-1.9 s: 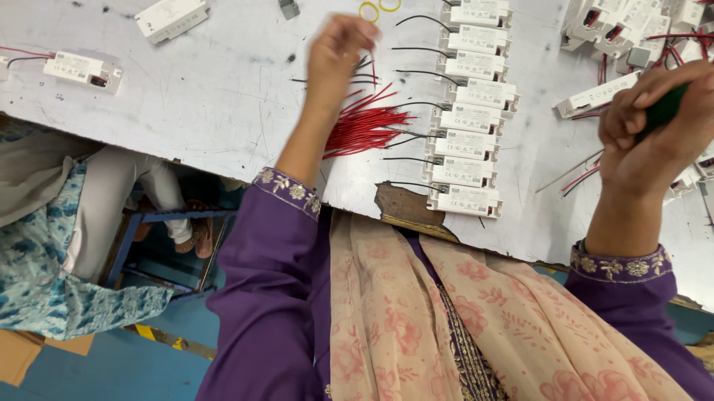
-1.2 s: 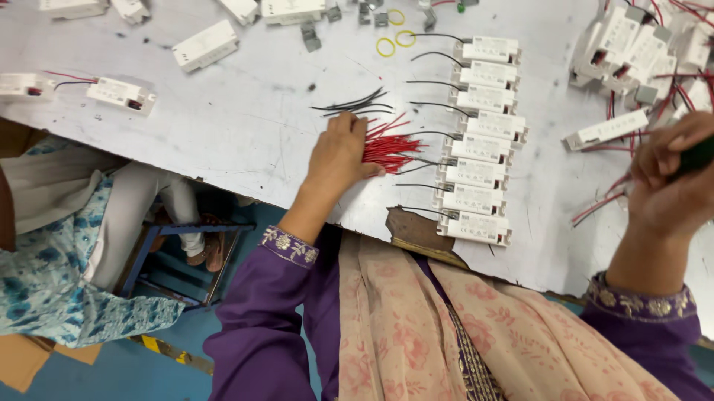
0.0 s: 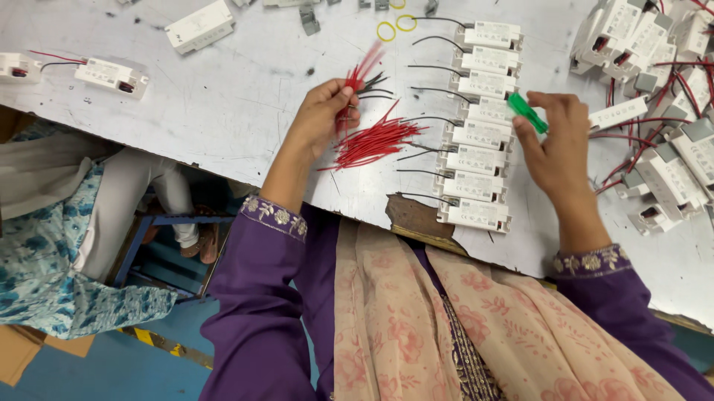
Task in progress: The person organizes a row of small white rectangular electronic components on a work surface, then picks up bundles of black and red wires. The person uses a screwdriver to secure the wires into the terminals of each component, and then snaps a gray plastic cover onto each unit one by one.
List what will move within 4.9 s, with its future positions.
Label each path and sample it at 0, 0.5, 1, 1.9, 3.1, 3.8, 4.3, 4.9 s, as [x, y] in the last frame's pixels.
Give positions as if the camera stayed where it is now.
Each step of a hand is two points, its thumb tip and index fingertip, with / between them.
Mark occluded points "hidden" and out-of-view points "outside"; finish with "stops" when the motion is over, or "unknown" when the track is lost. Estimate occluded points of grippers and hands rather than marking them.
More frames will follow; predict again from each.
green-handled screwdriver: [529, 114] [568, 114] [568, 114] [568, 114] [525, 120] [636, 219] [625, 215] [626, 222]
small bunch of red wires: [355, 80] [446, 87] [447, 106] [448, 112] [438, 195] stops
left hand: [351, 87]/[362, 90] [445, 105]/[458, 88] [451, 122]/[462, 118] [455, 122]/[464, 113] [435, 202]/[431, 196] [435, 206]/[425, 199] stops
right hand: [517, 113]/[527, 94] [470, 107]/[428, 98] [478, 106]/[425, 103] [490, 102]/[429, 103] [531, 127]/[533, 119] [705, 229]/[602, 234] [705, 218]/[591, 231] [701, 223]/[591, 235]

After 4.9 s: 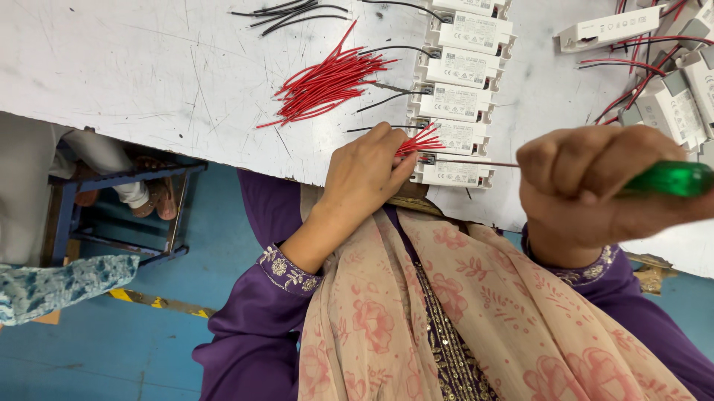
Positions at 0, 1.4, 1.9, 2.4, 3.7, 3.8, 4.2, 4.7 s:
green-handled screwdriver: [653, 178] [612, 185] [612, 179] [685, 102] [624, 101] [620, 104] [616, 112] [612, 121]
small bunch of red wires: [413, 144] [419, 145] [421, 144] [389, 105] [396, 109] stops
left hand: [417, 155]/[402, 148] [420, 157]/[401, 150] [423, 155]/[405, 149] [396, 115]/[384, 109] [406, 118]/[397, 110] [407, 120]/[398, 110] [402, 121]/[387, 118] [402, 122]/[390, 117]
right hand: outside/[604, 193] outside/[572, 203] [713, 182]/[571, 199] outside/[638, 116] outside/[580, 131] outside/[578, 133] outside/[573, 138] outside/[566, 148]

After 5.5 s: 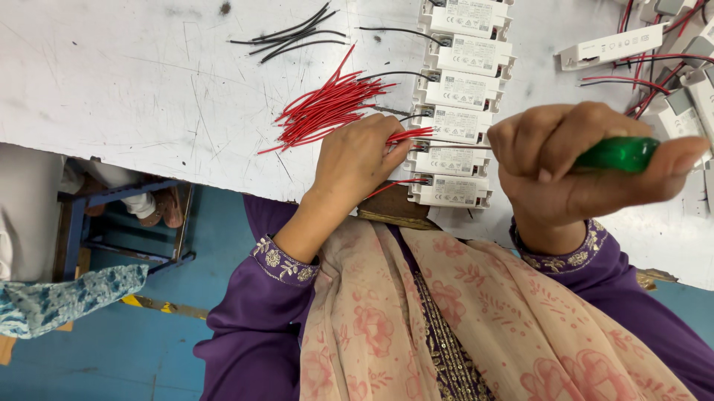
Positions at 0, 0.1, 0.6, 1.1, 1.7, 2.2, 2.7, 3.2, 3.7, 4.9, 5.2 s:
green-handled screwdriver: [608, 155] [607, 161] [625, 131] [643, 87] [637, 80] [618, 83] [615, 88] [616, 98] [609, 98] [677, 37] [672, 30]
small bunch of red wires: [405, 135] [407, 136] [396, 130] [408, 101] [405, 99] [408, 101] [408, 99] [414, 103] [416, 103] [419, 59] [421, 73]
left hand: [411, 144]/[396, 140] [411, 145]/[397, 141] [408, 137]/[393, 135] [416, 109]/[408, 100] [406, 114]/[398, 103] [409, 113]/[399, 101] [406, 113]/[398, 106] [415, 115]/[404, 109] [418, 113]/[406, 109] [409, 68]/[402, 67] [424, 84]/[412, 73]
right hand: outside/[564, 175] outside/[564, 181] outside/[586, 159] outside/[598, 118] outside/[591, 116] outside/[573, 115] outside/[570, 121] outside/[571, 128] outside/[568, 127] outside/[626, 63] outside/[618, 67]

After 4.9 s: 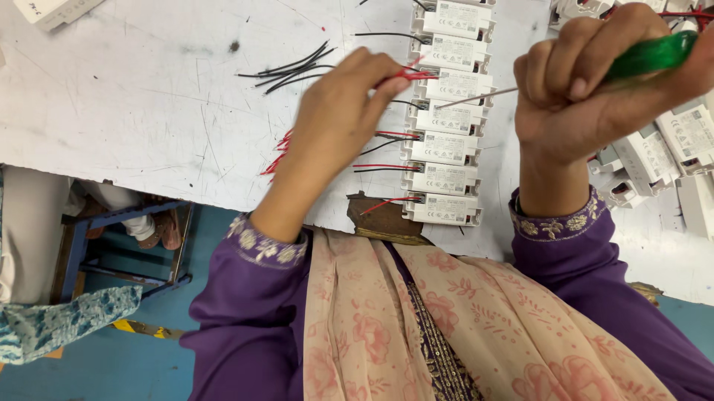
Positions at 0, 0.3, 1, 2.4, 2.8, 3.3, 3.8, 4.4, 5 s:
green-handled screwdriver: [641, 58] [636, 52] [620, 64] [661, 18] [659, 21] [642, 27] [607, 45] outside outside
small bunch of red wires: [411, 75] [413, 87] [413, 93] [422, 67] [420, 73] [420, 73] [425, 79] [438, 28] [424, 56]
left hand: [402, 82]/[395, 81] [415, 97]/[405, 87] [414, 102]/[403, 98] [425, 76]/[420, 68] [420, 85]/[415, 73] [422, 82]/[411, 75] [425, 85]/[413, 81] [435, 31]/[426, 29] [423, 64]/[412, 62]
right hand: outside/[599, 81] outside/[592, 84] outside/[579, 101] outside/[610, 48] outside/[611, 49] outside/[607, 57] [704, 46]/[569, 77] outside/[609, 30] [705, 8]/[589, 30]

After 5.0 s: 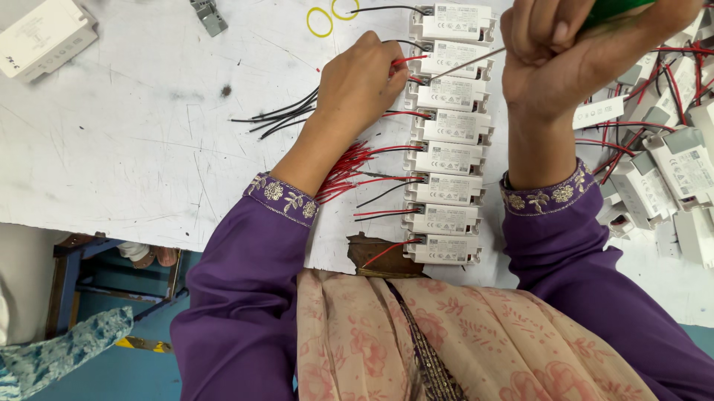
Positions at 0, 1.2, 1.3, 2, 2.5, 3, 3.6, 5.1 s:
green-handled screwdriver: [605, 11] [496, 25] [494, 18] [491, 8] [479, 15] [476, 17] [473, 24] [482, 18]
small bunch of red wires: [404, 61] [388, 28] [401, 10] [415, 3] [412, 20] [400, 32] [408, 36] [416, 35]
left hand: [403, 70]/[392, 68] [384, 29]/[377, 31] [399, 18]/[382, 21] [410, 5]/outside [408, 19]/[405, 20] [403, 34]/[398, 32] [406, 39]/[395, 35] [416, 42]/[402, 36]
right hand: [684, 27]/[569, 42] outside/[610, 1] outside outside outside outside outside/[553, 4] outside/[554, 5]

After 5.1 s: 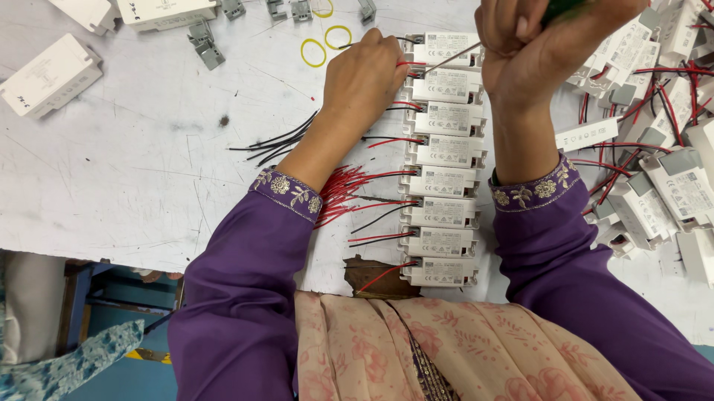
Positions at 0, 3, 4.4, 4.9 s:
green-handled screwdriver: [463, 52] outside outside hidden
left hand: [406, 69]/[393, 64] [407, 11]/[402, 12] [412, 13]/[414, 14] [405, 13]/[396, 10]
right hand: [637, 13]/[530, 40] outside outside unknown

